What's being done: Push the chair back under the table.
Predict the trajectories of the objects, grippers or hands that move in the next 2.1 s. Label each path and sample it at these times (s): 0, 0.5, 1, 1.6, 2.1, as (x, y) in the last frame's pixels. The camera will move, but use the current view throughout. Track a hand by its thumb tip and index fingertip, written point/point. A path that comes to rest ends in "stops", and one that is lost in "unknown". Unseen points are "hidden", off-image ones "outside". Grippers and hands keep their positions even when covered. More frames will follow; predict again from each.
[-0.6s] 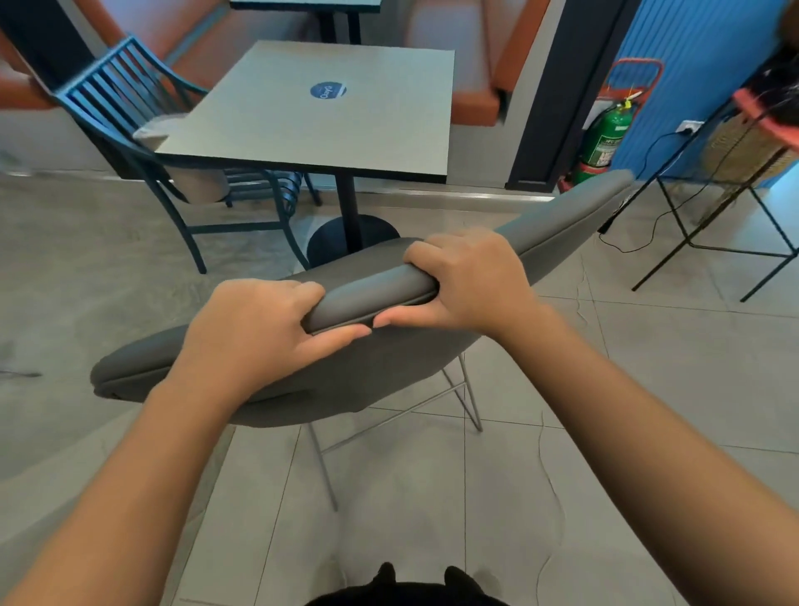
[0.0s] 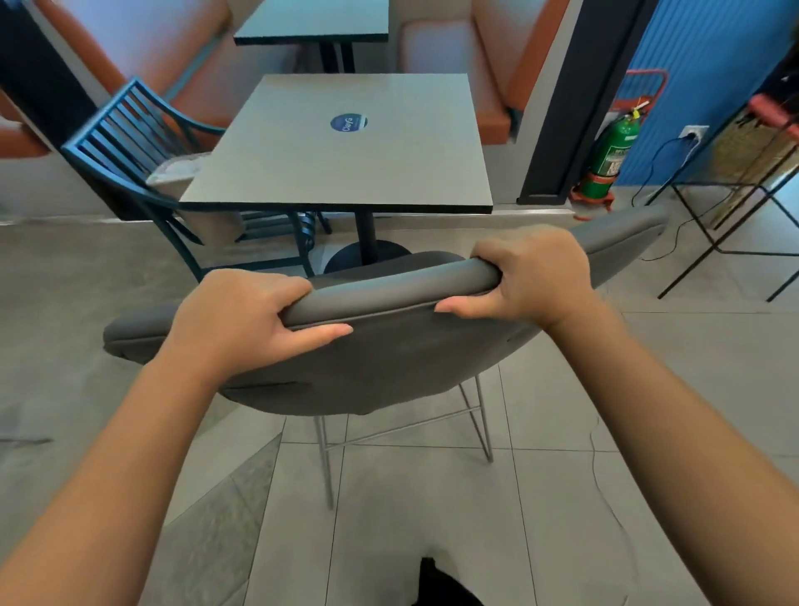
gray upholstered chair: (378, 344) (319, 291) (239, 254) (243, 242) (241, 245)
left hand: (347, 320)/(300, 317) (270, 264)/(240, 255) (191, 219)/(181, 213) (205, 203)/(187, 201) (205, 213)/(184, 213)
right hand: (441, 295)/(488, 273) (352, 252)/(418, 243) (266, 217)/(335, 218) (281, 206)/(342, 204) (283, 211)/(342, 207)

